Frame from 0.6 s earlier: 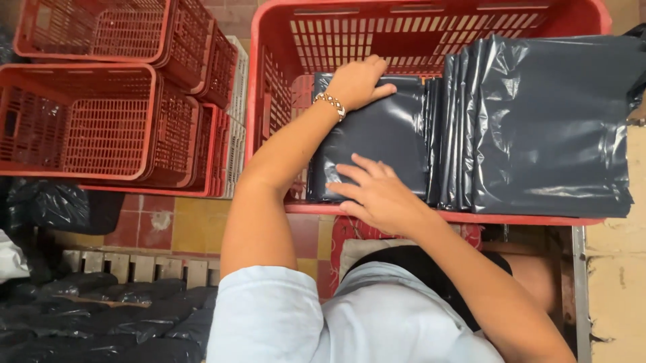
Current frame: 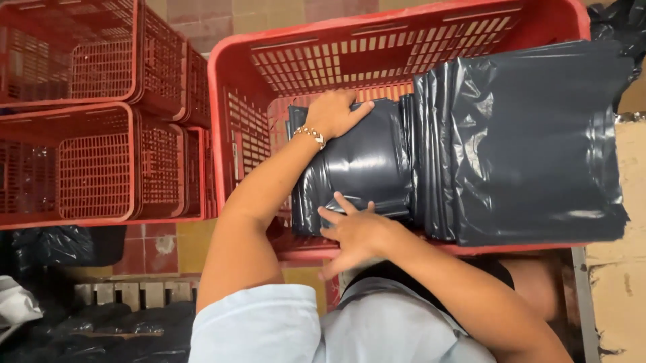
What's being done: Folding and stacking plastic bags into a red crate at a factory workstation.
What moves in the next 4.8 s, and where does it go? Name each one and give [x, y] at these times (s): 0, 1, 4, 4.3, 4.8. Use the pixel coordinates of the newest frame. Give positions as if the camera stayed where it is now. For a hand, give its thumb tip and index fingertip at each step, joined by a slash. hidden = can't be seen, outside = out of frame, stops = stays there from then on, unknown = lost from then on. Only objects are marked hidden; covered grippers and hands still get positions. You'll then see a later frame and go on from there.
left hand: [371, 105]/[352, 110] [351, 122]/[324, 93] outside outside outside

